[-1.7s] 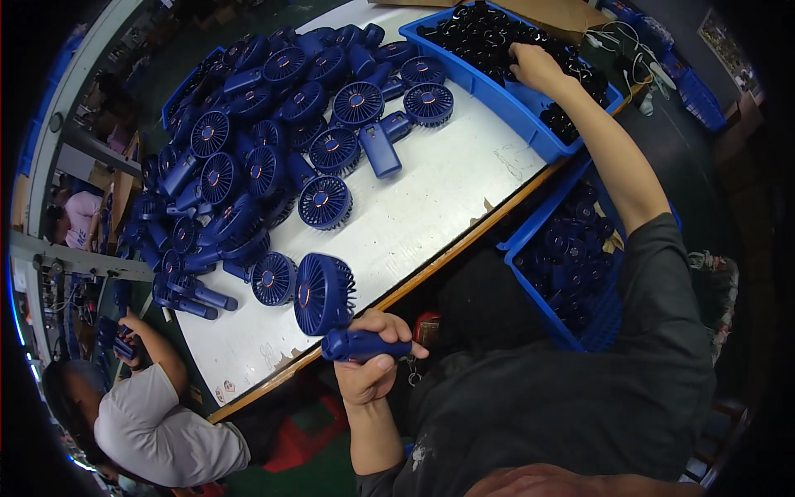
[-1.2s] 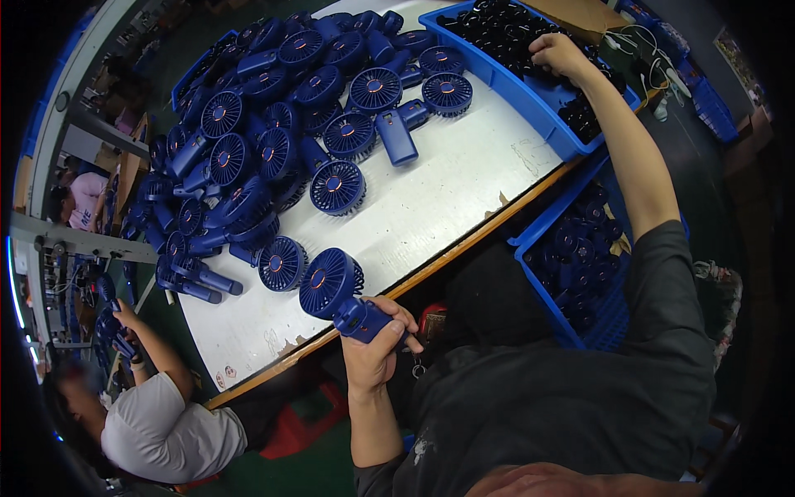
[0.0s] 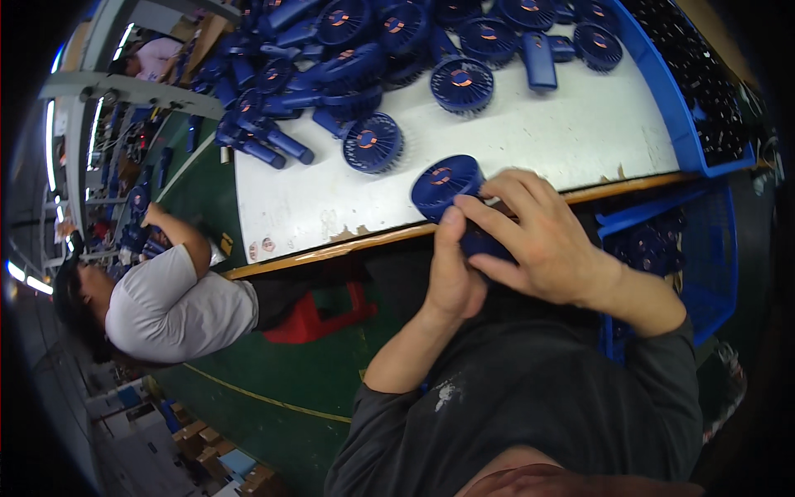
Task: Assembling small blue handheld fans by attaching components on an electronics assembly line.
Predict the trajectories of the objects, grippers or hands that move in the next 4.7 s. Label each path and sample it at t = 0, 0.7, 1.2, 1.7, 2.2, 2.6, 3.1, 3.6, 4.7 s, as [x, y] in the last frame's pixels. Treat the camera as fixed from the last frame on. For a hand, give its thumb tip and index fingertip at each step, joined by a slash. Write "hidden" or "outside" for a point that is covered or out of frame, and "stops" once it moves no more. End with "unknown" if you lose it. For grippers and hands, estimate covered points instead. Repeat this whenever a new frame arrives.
blue handheld fan: [460, 209] [653, 251] hidden hidden hidden hidden hidden hidden hidden
blue handheld fan: [238, 140] [241, 135] [314, 188] [488, 200] [454, 224] [437, 214] [426, 232] [451, 203] hidden
blue handheld fan: [266, 129] [266, 129] [266, 129] [266, 129] [266, 129] [266, 129] [266, 129] [266, 129] [306, 164]
small black cover piece: hidden hidden hidden hidden hidden [697, 68] [498, 235] [467, 214] hidden
left hand: [447, 207]/[492, 189] [252, 138]/[240, 156] [344, 203]/[335, 180] [444, 217]/[500, 191] [461, 293]/[460, 259] [499, 255]/[495, 225] [488, 240]/[477, 218] [426, 221]/[480, 199] [333, 175]/[315, 157]
right hand: [488, 257]/[469, 202] [643, 260]/[658, 253] [556, 252]/[557, 219] [481, 264]/[496, 233] [689, 95]/[684, 89] [696, 73]/[695, 64] [510, 249]/[505, 234] [478, 248]/[453, 213] [622, 243]/[625, 226]

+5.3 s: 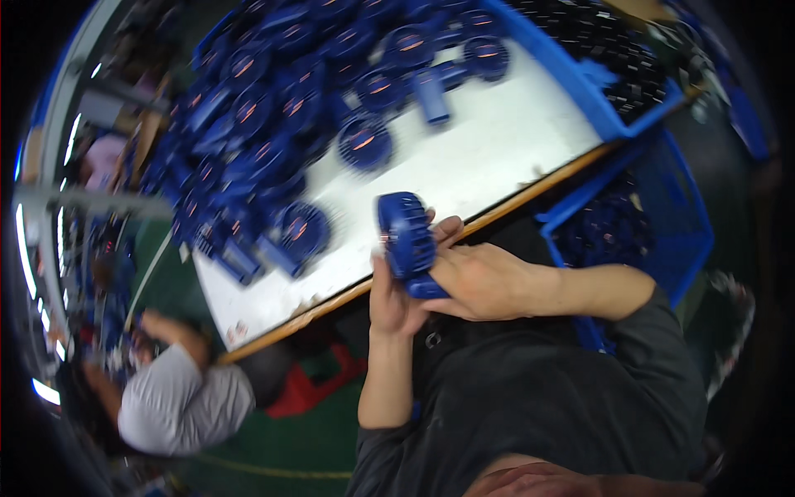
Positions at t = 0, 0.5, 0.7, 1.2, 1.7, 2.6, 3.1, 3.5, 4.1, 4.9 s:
blue handheld fan: [410, 252] [385, 251] [367, 258] [371, 246] [386, 253] [430, 242] [606, 203] [639, 236] hidden hidden
blue handheld fan: [221, 257] [221, 257] [221, 257] [221, 257] [221, 257] [221, 257] [221, 257] [221, 257] [352, 296] [375, 243]
small black cover piece: hidden hidden [552, 67] [429, 255] hidden hidden hidden hidden hidden hidden
left hand: [378, 247]/[436, 220] [435, 313]/[427, 273] [446, 281]/[432, 260] [439, 272]/[429, 253] [393, 265]/[427, 241] [482, 264]/[474, 240] [231, 251]/[213, 244] [203, 244]/[207, 249] [351, 305]/[372, 253] [452, 283]/[447, 261]
right hand: [437, 305]/[446, 271] [600, 71]/[594, 64] [564, 80]/[555, 65] [446, 265]/[433, 249] [428, 295]/[398, 252] [458, 274]/[453, 217] [579, 236]/[583, 213] [630, 247]/[645, 243] [455, 325]/[448, 285] [585, 62]/[580, 54]

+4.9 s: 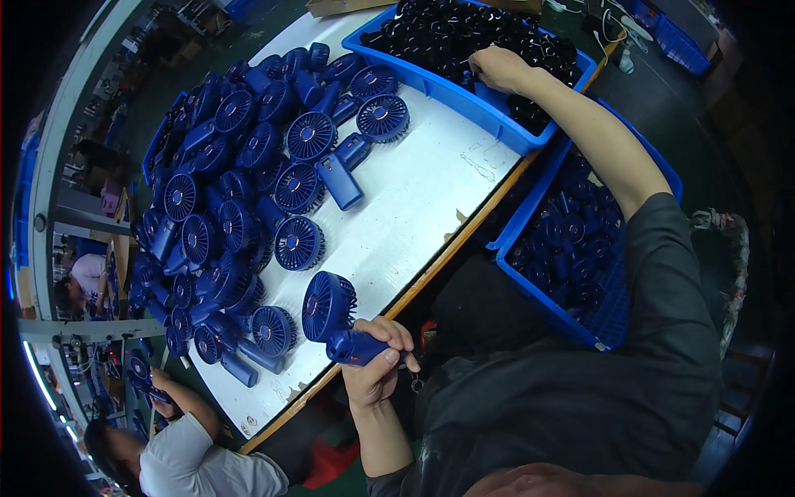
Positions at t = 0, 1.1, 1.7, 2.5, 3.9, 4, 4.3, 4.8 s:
blue handheld fan: [338, 324] [338, 313] [343, 310] [359, 307] [570, 225] [573, 223] [555, 222] hidden
blue handheld fan: [220, 353] [220, 353] [220, 353] [220, 353] [220, 353] [220, 353] [213, 364] [376, 290]
small black cover piece: hidden [468, 64] [385, 320] [384, 321] hidden hidden hidden hidden
left hand: [395, 355]/[385, 337] [392, 328]/[383, 314] [383, 324]/[375, 302] [372, 335]/[385, 300] [226, 356]/[205, 363] [229, 353]/[207, 361] [232, 368]/[202, 377] [356, 362]/[322, 323]
right hand: [484, 74]/[477, 68] [470, 64]/[472, 62] [408, 324]/[386, 312] [401, 349]/[368, 314] [580, 229]/[589, 213] [581, 230]/[591, 214] [564, 231]/[567, 218] [403, 344]/[392, 311]

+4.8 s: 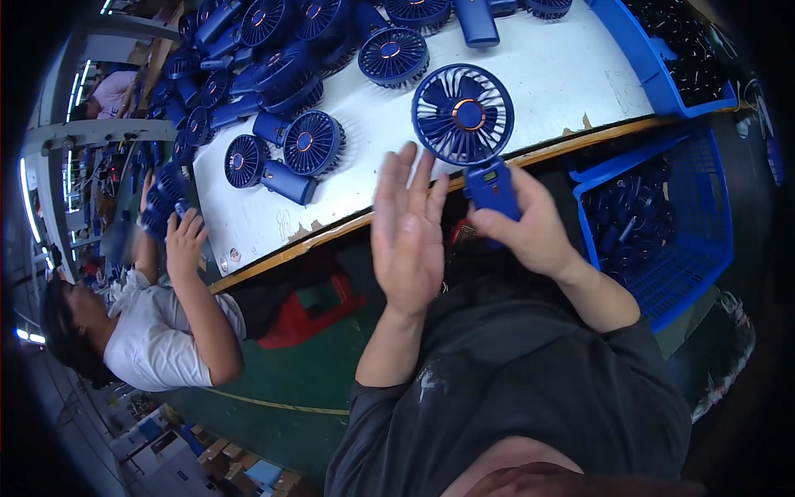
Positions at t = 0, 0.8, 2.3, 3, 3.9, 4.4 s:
blue handheld fan: [473, 143] [506, 157] [504, 165] [460, 218] [414, 160] [444, 180]
small black cover piece: hidden hidden hidden hidden [529, 115] [445, 187]
left hand: [420, 213]/[389, 152] [433, 208]/[389, 154] [433, 210]/[405, 159] [400, 178]/[465, 169] [487, 186]/[471, 147] [490, 233]/[499, 205]
right hand: [475, 220]/[472, 178] [507, 222]/[509, 196] [508, 232]/[510, 203] [470, 290]/[482, 253] [559, 133]/[529, 91] [471, 195]/[449, 168]

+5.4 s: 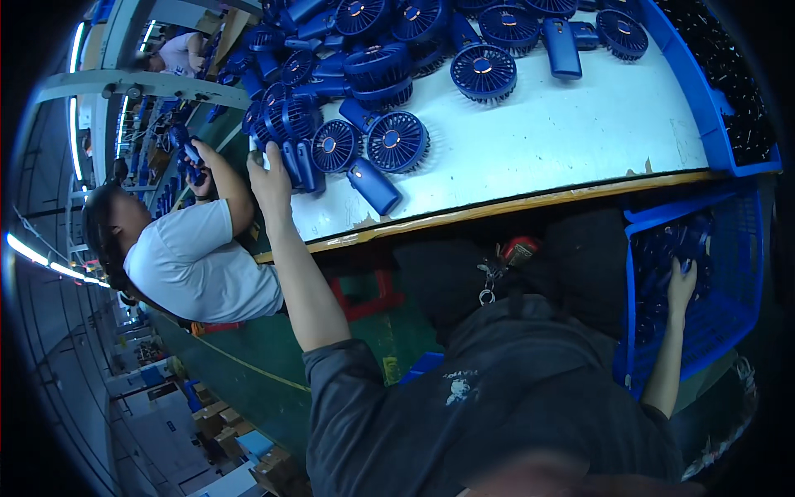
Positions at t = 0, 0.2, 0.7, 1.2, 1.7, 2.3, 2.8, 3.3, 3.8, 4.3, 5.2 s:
blue handheld fan: [691, 242] [685, 258] hidden hidden hidden hidden hidden hidden hidden hidden hidden
blue handheld fan: [263, 139] [267, 143] [505, 205] [554, 181] [518, 165] [498, 169] [520, 183] [704, 221] [693, 249] hidden hidden
blue handheld fan: [283, 138] [283, 138] [283, 138] [283, 138] [283, 138] [283, 138] [283, 138] [283, 138] [289, 133] [435, 188] [481, 159]
small black cover piece: hidden hidden hidden hidden hidden [554, 196] [528, 198] hidden hidden hidden hidden
left hand: [271, 144]/[254, 150] [277, 144]/[264, 151] [481, 227]/[450, 167] [535, 207]/[577, 187] [535, 235]/[534, 210] [550, 226]/[549, 197] [503, 179]/[550, 170] [444, 189]/[402, 133] [289, 137]/[282, 143] [437, 206]/[423, 167] [510, 227]/[519, 194]
right hand: [676, 255]/[686, 252] [673, 274]/[682, 269] [511, 273]/[519, 219] [565, 243]/[577, 219] [710, 75]/[704, 54] [562, 215]/[557, 180] [533, 229]/[528, 179] [671, 240]/[681, 220] [687, 260]/[699, 254] [516, 268]/[519, 218] [688, 51]/[691, 47]

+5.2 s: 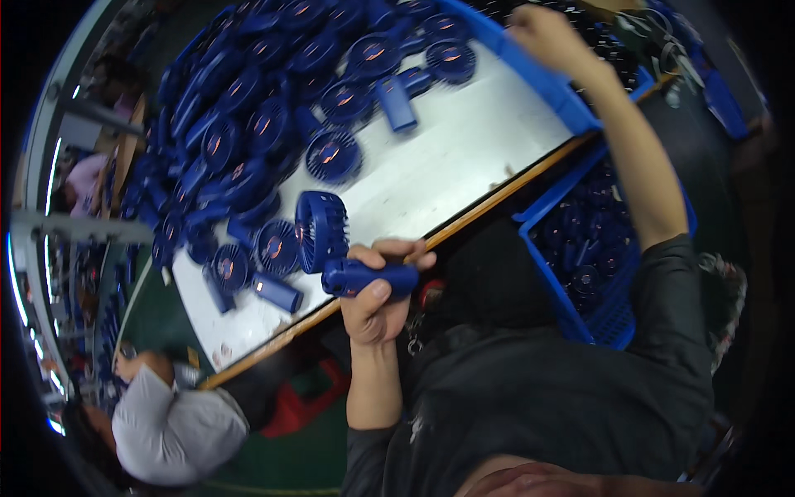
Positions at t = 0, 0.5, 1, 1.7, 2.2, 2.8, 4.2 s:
blue handheld fan: [332, 252] [302, 326] [297, 337] [347, 271] [369, 267] [576, 192] hidden
blue handheld fan: [207, 267] [207, 267] [207, 267] [207, 267] [207, 267] [207, 267] [354, 273]
small black cover piece: hidden hidden [526, 32] [401, 273] [384, 276] hidden hidden
left hand: [384, 295]/[379, 264] [397, 324]/[388, 318] [398, 330]/[386, 321] [408, 292]/[407, 267] [348, 272]/[405, 243] [229, 276]/[193, 268] [418, 322]/[415, 277]
right hand: [508, 41]/[512, 35] [546, 37]/[547, 32] [528, 37]/[520, 10] [425, 276]/[402, 259] [408, 297]/[375, 266] [551, 228]/[552, 200] [526, 55]/[523, 47]

